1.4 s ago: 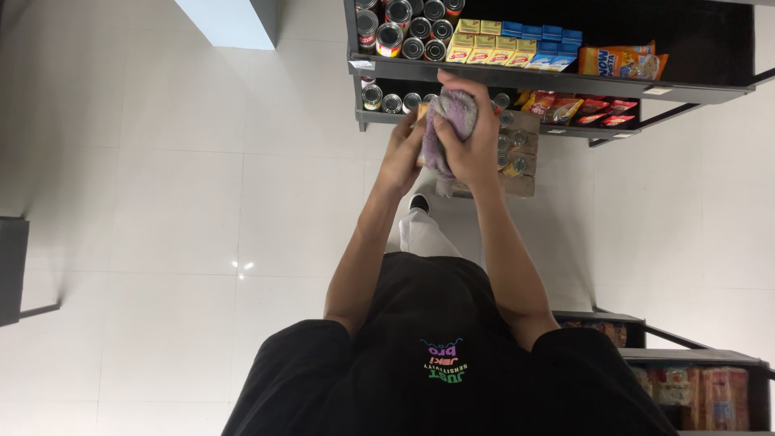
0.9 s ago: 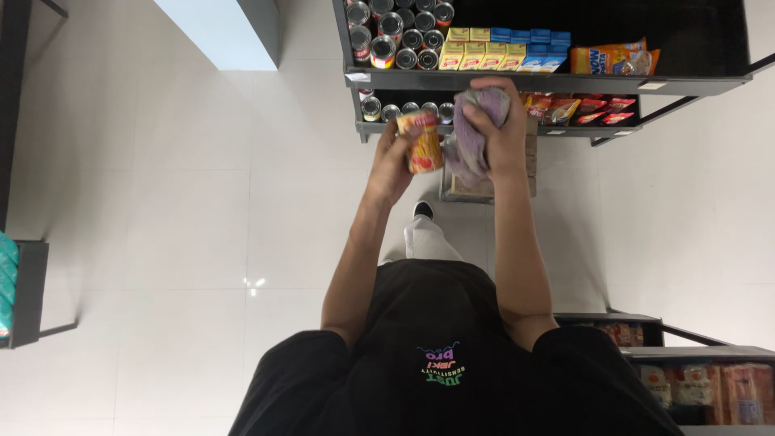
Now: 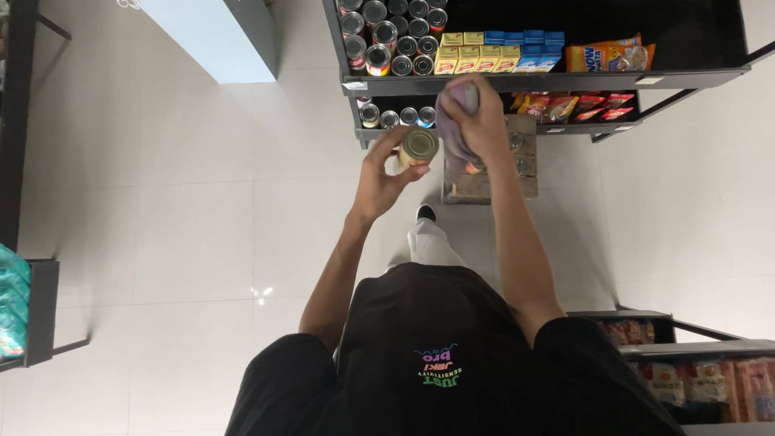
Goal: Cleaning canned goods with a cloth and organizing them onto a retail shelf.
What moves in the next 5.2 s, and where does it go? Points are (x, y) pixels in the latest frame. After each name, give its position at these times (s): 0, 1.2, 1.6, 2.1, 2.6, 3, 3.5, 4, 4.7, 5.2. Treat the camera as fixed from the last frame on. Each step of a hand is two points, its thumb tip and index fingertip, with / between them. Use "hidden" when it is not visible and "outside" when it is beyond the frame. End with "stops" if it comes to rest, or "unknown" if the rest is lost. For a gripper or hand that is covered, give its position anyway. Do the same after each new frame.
purple and grey striped cloth: (457, 119) outside outside outside outside outside (490, 32) (507, 111) (480, 132) (467, 115)
small yellow-orange can: (417, 148) outside outside outside hidden hidden hidden hidden hidden hidden
left hand: (433, 171)/(415, 126) outside outside outside outside outside (484, 29)/(472, 11) (482, 100)/(481, 89) (483, 123)/(465, 111) (458, 107)/(446, 100)
right hand: (441, 101)/(448, 87) outside outside outside outside outside (500, 60)/(507, 14) (513, 96)/(514, 59) (489, 131)/(496, 107) (525, 121)/(537, 90)

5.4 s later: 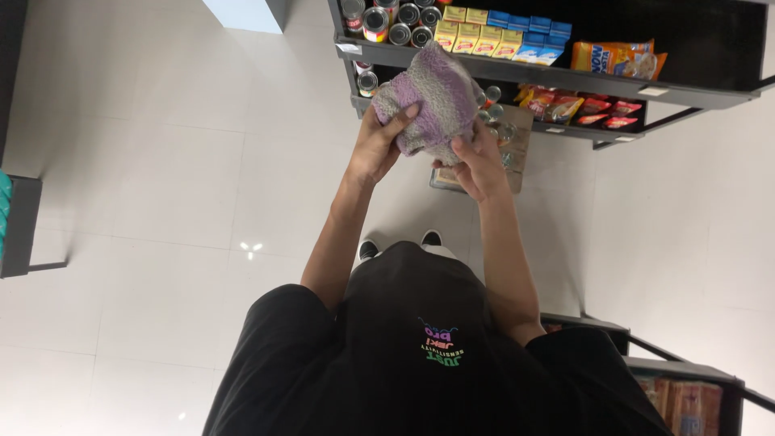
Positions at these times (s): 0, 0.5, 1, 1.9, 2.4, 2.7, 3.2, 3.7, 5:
purple and grey striped cloth: (429, 104) (432, 117) (432, 135) (529, 112) (588, 31) outside outside (396, 45) (426, 72)
white and red can: outside outside outside outside outside outside (436, 19) (370, 36) (371, 43)
left hand: (419, 106)/(408, 87) (446, 161)/(438, 128) (430, 156)/(421, 114) (470, 28)/outside outside outside (441, 50)/(447, 1) (386, 34)/(403, 36) (394, 29)/(404, 35)
right hand: (453, 136)/(454, 106) (433, 147)/(436, 132) (421, 165)/(443, 119) (530, 114)/(534, 96) (595, 45)/(594, 21) outside outside (377, 42)/(390, 10) (420, 66)/(438, 52)

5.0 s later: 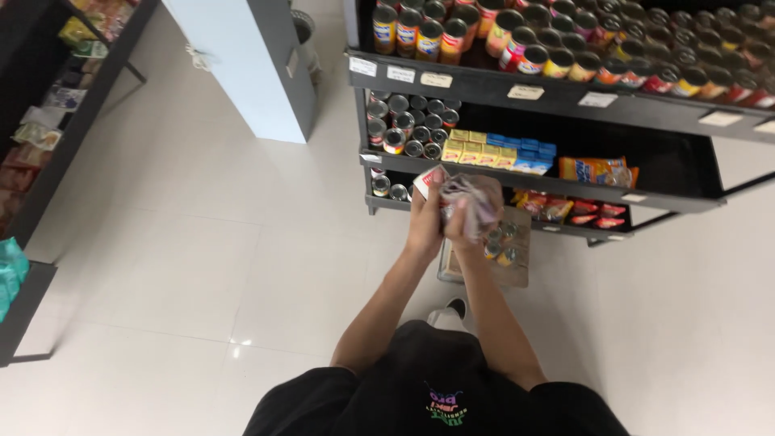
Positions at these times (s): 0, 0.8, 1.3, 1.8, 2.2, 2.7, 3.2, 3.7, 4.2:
purple and grey striped cloth: (469, 203) (377, 208) (477, 180) (494, 121) (520, 63) (530, 28) (495, 18) (553, 10) (589, 49)
white and red can: (430, 183) (353, 179) (421, 187) (473, 86) (499, 21) outside (483, 5) (483, 18) hidden
left hand: (443, 173)/(446, 175) (358, 172)/(369, 169) (441, 201)/(431, 165) (481, 110)/(472, 65) (497, 17)/outside (501, 19)/outside (480, 18)/outside (502, 17)/outside (501, 41)/(529, 10)
right hand: (462, 198)/(481, 191) (366, 214)/(374, 184) (469, 173)/(479, 162) (471, 119)/(497, 86) (508, 52)/(519, 33) (509, 18)/outside (497, 19)/(503, 0) outside (572, 36)/(588, 30)

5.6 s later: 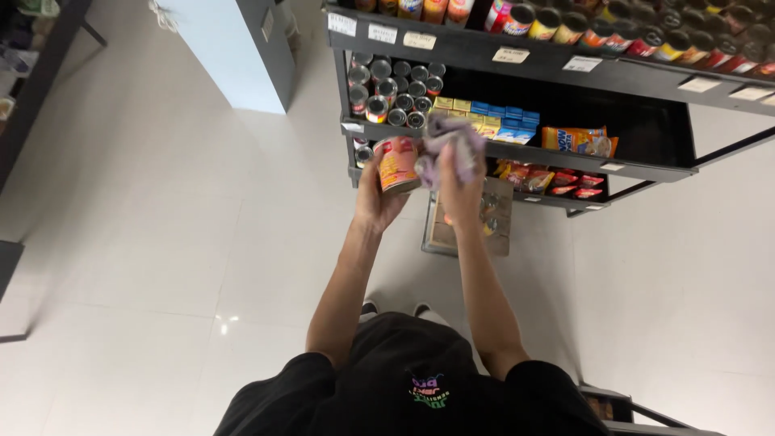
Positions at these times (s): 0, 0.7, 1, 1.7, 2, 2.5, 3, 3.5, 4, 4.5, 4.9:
purple and grey striped cloth: (451, 148) (496, 180) (458, 221) (482, 197) (469, 161) (441, 219) (394, 162) (393, 74) outside outside outside
large orange Hunt's can: (398, 165) (454, 207) (439, 205) (455, 215) (450, 192) (381, 168) (357, 135) (338, 2) outside outside outside
left hand: (379, 140)/(404, 142) (446, 190)/(448, 186) (428, 179)/(442, 175) (461, 258)/(467, 202) (455, 217)/(457, 181) (384, 194)/(410, 151) (371, 142)/(387, 128) (362, 51)/outside outside outside outside
right hand: (442, 142)/(440, 126) (484, 176)/(501, 159) (443, 218)/(455, 204) (466, 189)/(480, 176) (462, 156)/(473, 149) (456, 221)/(464, 208) (399, 143)/(400, 156) (378, 56)/(400, 42) outside outside outside

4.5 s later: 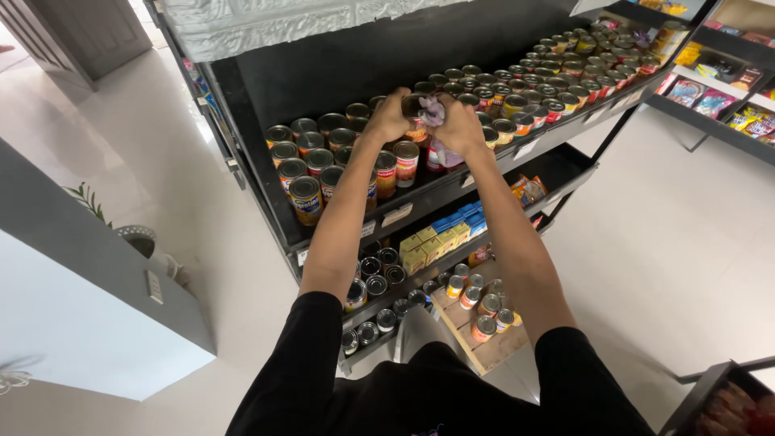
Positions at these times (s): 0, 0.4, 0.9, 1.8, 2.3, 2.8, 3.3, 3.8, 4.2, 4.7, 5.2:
purple and grey striped cloth: (436, 124) (433, 127) (475, 127) (501, 182) (528, 239) (550, 232) (543, 208) (543, 208) (551, 202) (528, 225) (533, 362)
large orange Hunt's can: (415, 117) (413, 133) (424, 152) stops
large orange Hunt's can: hidden hidden (374, 115) (459, 189) (472, 250) (419, 156) (395, 114) (397, 117) hidden hidden hidden
large orange and yellow can: hidden hidden hidden hidden hidden hidden (396, 145) (396, 145) (401, 117) (452, 208) (470, 435)
left hand: (417, 127)/(409, 93) (416, 137)/(409, 121) (389, 114)/(376, 96) (460, 216)/(436, 165) (486, 284)/(469, 217) unknown
right hand: (424, 130)/(436, 103) (421, 133)/(428, 117) (459, 126)/(470, 107) (505, 172)/(497, 154) (524, 237)/(518, 216) (559, 228)/(557, 216) (549, 199)/(548, 189) (552, 198)/(545, 189) (561, 193)/(555, 185) (526, 238)/(543, 211) (537, 348)/(520, 334)

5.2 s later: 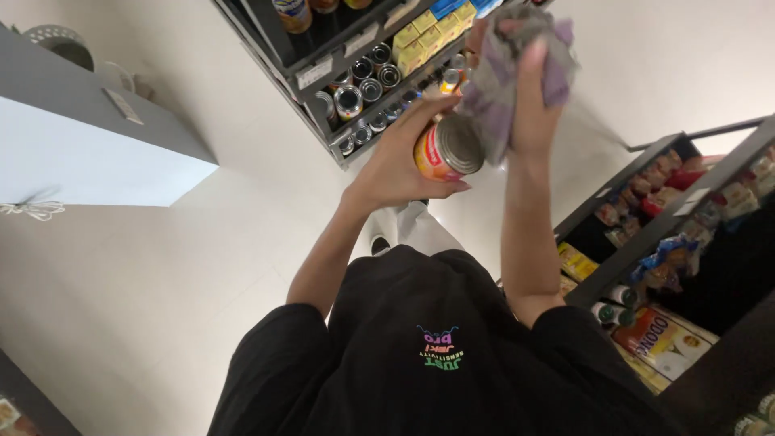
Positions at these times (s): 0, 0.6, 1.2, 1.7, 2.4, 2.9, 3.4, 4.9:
purple and grey striped cloth: (518, 75) (476, 194) (572, 126) (560, 187) (416, 175) (425, 3) outside outside
large orange and yellow can: (448, 148) (443, 200) (492, 162) (442, 175) (385, 123) outside outside outside
left hand: (467, 186)/(462, 97) (481, 224)/(476, 188) (491, 156)/(464, 162) (442, 166)/(427, 166) (354, 119)/(353, 116) outside outside outside
right hand: (526, 56)/(509, 47) (452, 212)/(458, 196) (551, 123)/(570, 114) (545, 190)/(545, 179) (407, 190)/(403, 172) (386, 11)/outside outside outside

